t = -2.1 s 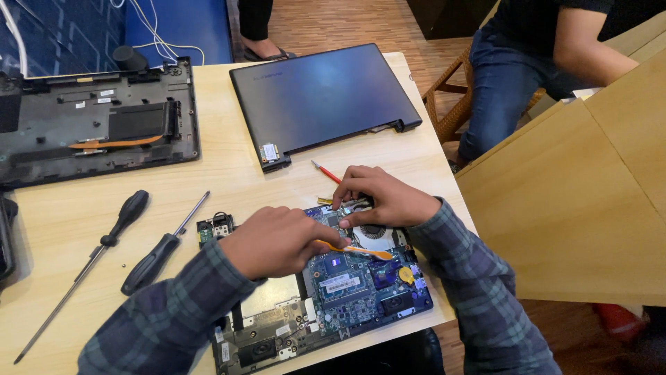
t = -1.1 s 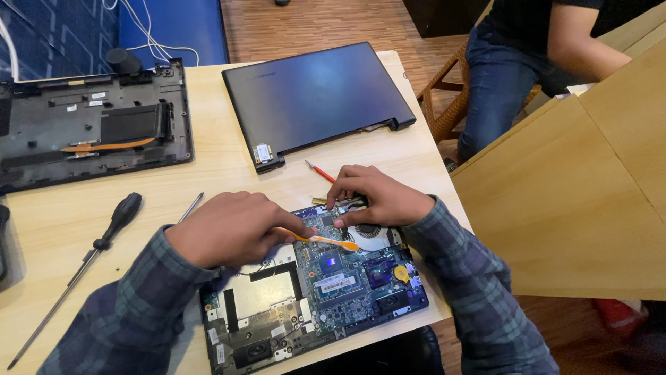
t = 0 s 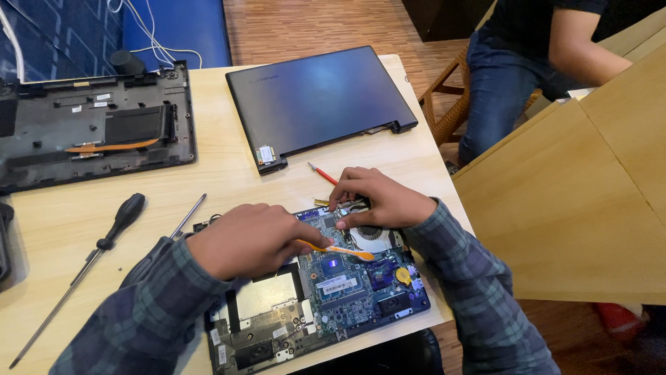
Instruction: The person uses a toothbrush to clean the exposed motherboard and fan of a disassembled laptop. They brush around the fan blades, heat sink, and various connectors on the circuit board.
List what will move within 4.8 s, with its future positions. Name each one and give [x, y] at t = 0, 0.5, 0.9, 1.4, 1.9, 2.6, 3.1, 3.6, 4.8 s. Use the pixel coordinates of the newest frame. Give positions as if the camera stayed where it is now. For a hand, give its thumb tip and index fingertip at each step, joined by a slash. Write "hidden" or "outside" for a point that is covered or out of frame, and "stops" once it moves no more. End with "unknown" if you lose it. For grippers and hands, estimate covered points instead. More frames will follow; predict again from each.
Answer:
orange and white toothbrush: [325, 249] [316, 246] [327, 246] [313, 231] [328, 250] [321, 254] [312, 251] [321, 260] [293, 239]
left hand: [306, 249]/[324, 249] [296, 246]/[315, 247] [311, 246]/[327, 248] [292, 230]/[308, 232] [304, 247]/[320, 252] [299, 248]/[318, 251] [290, 249]/[310, 251] [301, 258]/[320, 259] [274, 236]/[292, 238]

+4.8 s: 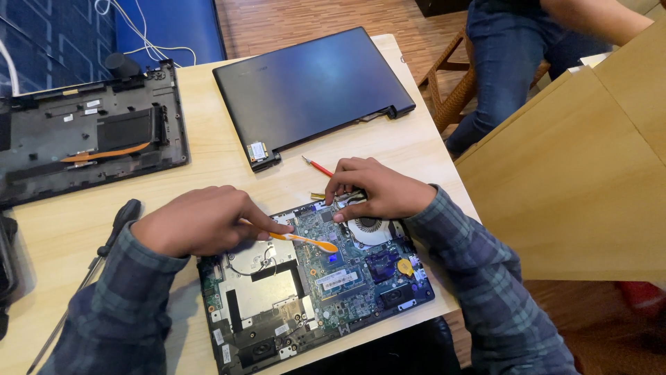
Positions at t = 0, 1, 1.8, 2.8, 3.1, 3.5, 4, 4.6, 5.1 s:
orange and white toothbrush: [287, 236] [308, 251] [273, 213] [324, 255] [333, 264] [338, 244] [346, 238] [347, 234] [347, 232]
left hand: [266, 235]/[286, 235] [291, 248]/[309, 248] [241, 214]/[272, 210] [311, 261]/[329, 224] [322, 268]/[342, 240] [334, 255]/[335, 219] [338, 245]/[343, 226] [333, 237]/[346, 211] [335, 234]/[348, 205]
right hand: [334, 223]/[331, 200] [334, 222]/[333, 200] [341, 219]/[332, 208] [348, 218]/[328, 199] [346, 232]/[325, 206] stops

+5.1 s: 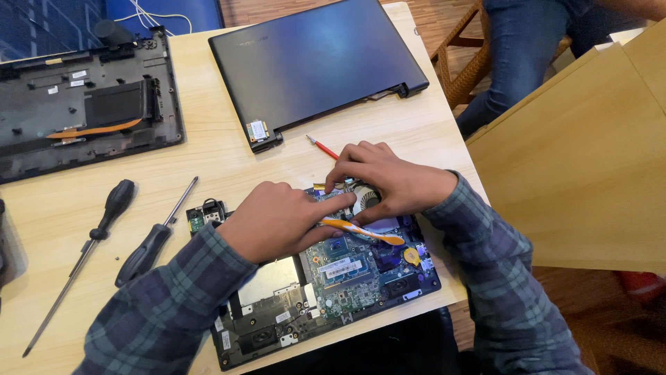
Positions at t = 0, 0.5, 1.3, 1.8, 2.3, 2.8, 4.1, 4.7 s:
orange and white toothbrush: [349, 227] [324, 218] [279, 202] [292, 202] [268, 206] [256, 211] [235, 202] [219, 205]
left hand: [336, 229]/[351, 198] [304, 224]/[319, 203] [244, 212]/[257, 209] [263, 218]/[279, 214] [234, 218]/[243, 218] [216, 223]/[226, 226] [215, 210]/[206, 217] [202, 210]/[193, 217]
right hand: [352, 227]/[331, 190] [349, 229]/[329, 190] [348, 228]/[329, 190] [348, 228]/[323, 184] [348, 228]/[322, 183] [342, 226]/[316, 183] [331, 219]/[300, 178] [328, 217]/[297, 177]

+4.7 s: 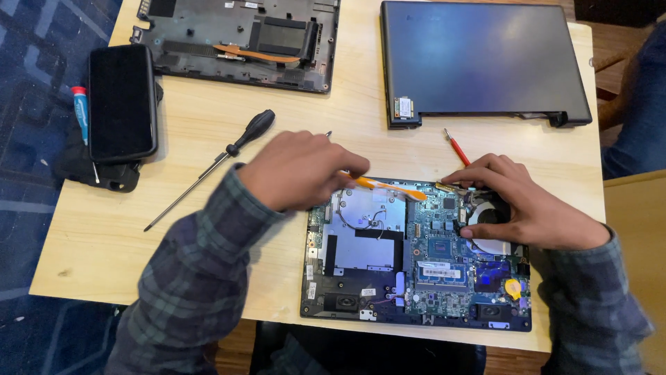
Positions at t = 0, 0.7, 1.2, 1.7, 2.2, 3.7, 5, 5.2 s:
orange and white toothbrush: [370, 183] [403, 204] [382, 190] [398, 198] [409, 205] [386, 201] [394, 183] [406, 201]
left hand: [352, 182]/[342, 185] [381, 205]/[376, 205] [362, 194]/[357, 191] [370, 201]/[382, 201] [387, 212]/[395, 212] [357, 199]/[368, 202] [395, 189]/[380, 183] [398, 202]/[394, 204]
right hand: [462, 235]/[444, 183] [468, 245]/[448, 194] [470, 249]/[452, 205] [471, 250]/[463, 204] stops

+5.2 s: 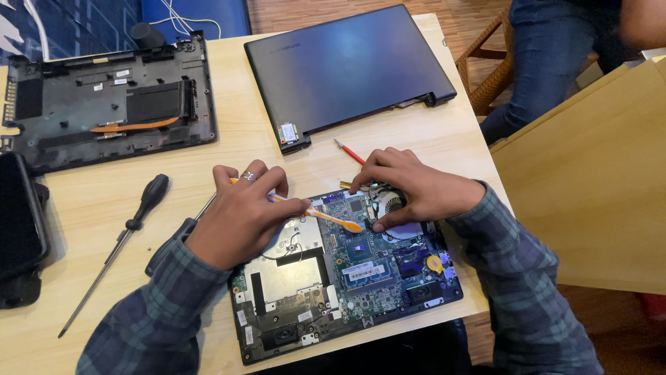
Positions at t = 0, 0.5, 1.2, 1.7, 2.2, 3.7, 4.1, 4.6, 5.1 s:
orange and white toothbrush: [302, 208] [285, 202] [278, 196] [304, 212] [318, 220] [293, 218] [280, 208] [290, 221] [270, 199]
left hand: [295, 212]/[292, 214] [278, 206]/[280, 205] [262, 200]/[273, 201] [276, 213]/[311, 209] [285, 228]/[327, 217] [272, 221]/[304, 220] [260, 209]/[291, 210] [268, 219]/[300, 224] [237, 200]/[278, 195]
right hand: [373, 233]/[354, 193] [373, 232]/[355, 191] [369, 231]/[353, 192] [372, 231]/[349, 194] [372, 221]/[352, 195] [369, 213]/[350, 193] [367, 212]/[348, 192] stops

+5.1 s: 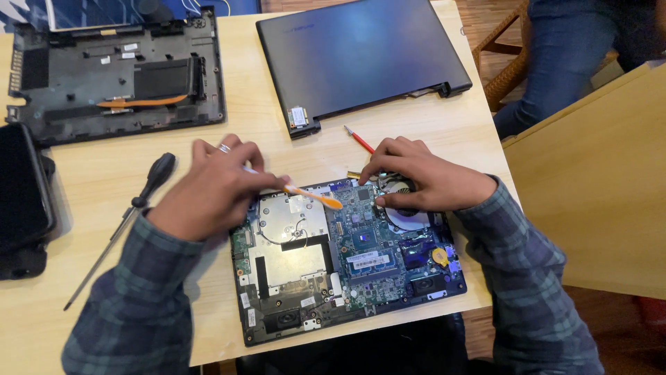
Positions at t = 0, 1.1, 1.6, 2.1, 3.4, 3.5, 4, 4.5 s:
orange and white toothbrush: [283, 186] [318, 191] [341, 211] [316, 188] [327, 200] [327, 200] [334, 202] [352, 220]
left hand: [250, 186]/[291, 183] [295, 193]/[327, 191] [312, 214]/[352, 209] [294, 199]/[328, 187] [304, 203]/[336, 200] [305, 204]/[336, 200] [307, 211]/[346, 197] [320, 224]/[361, 216]
right hand: [377, 207]/[360, 185] [382, 204]/[366, 187] [385, 196]/[369, 188] [385, 197]/[369, 187] [387, 210]/[385, 204] [387, 209]/[385, 204] [392, 216]/[384, 205] [392, 210]/[388, 204]

